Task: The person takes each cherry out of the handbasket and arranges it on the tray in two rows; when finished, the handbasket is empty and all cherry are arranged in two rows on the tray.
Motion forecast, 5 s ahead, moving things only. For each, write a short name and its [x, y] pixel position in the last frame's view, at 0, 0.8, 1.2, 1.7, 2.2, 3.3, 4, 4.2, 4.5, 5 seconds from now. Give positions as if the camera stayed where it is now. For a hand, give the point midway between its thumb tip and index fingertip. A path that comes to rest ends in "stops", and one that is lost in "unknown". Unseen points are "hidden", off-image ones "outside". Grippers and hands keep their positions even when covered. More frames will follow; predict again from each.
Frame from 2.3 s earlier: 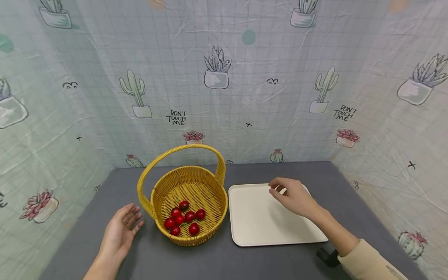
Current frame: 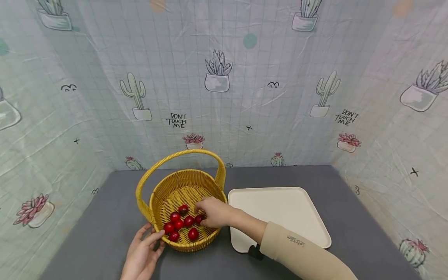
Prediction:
red cherry: [199, 219] [198, 219] [200, 213] [217, 205] [237, 196] [244, 201] stops
right hand: [196, 221] [194, 221] [195, 218] [213, 209] [233, 200] [242, 204] [241, 203] [240, 201] [234, 199] [216, 204]

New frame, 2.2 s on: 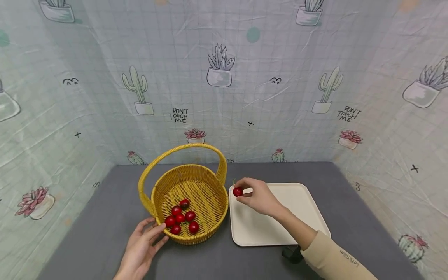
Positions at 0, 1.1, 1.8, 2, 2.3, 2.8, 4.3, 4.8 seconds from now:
red cherry: [238, 191] [245, 197] stops
right hand: [234, 195] [243, 199] [242, 199] [241, 196] [235, 194] [218, 198] [185, 216] [185, 215]

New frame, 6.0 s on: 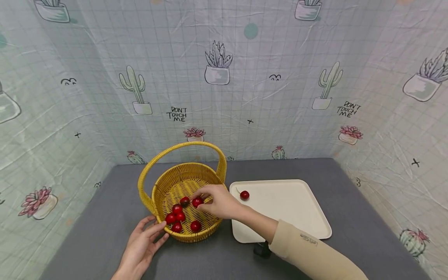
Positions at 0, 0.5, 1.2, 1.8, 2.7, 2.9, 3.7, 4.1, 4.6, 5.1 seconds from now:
red cherry: [197, 202] [208, 198] [231, 192] [247, 192] [261, 191] stops
right hand: [192, 204] [204, 200] [227, 194] [243, 194] [259, 191] [259, 192] [258, 190] [249, 187] [221, 199] [204, 213]

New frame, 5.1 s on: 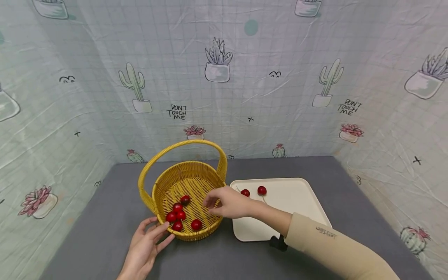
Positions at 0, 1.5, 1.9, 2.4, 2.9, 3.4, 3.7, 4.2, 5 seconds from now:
red cherry: [197, 225] [197, 225] [196, 225] [195, 220] [196, 204] [203, 199] [210, 194] [229, 181] [254, 176]
right hand: [204, 212] [189, 225] [191, 227] [190, 221] [190, 203] [198, 198] [206, 197] [225, 181] [251, 177]

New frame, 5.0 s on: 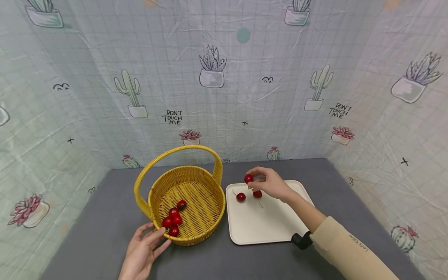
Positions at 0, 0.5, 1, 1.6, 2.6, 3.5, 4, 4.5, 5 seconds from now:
red cherry: [249, 179] [257, 182] [263, 185] [268, 190] [273, 193] stops
right hand: [246, 180] [255, 182] [261, 186] [265, 191] [270, 195] [269, 187] [251, 189] [222, 198] [203, 207]

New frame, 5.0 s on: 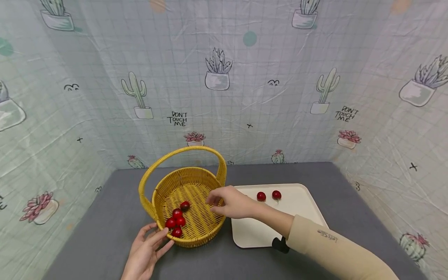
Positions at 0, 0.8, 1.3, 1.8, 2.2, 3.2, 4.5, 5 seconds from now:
red cherry: [185, 206] [185, 206] [185, 206] [185, 206] [185, 206] [187, 208] [201, 204] [211, 202]
right hand: [207, 208] [191, 209] [185, 207] [183, 208] [182, 209] [183, 210] [195, 209] [204, 204]

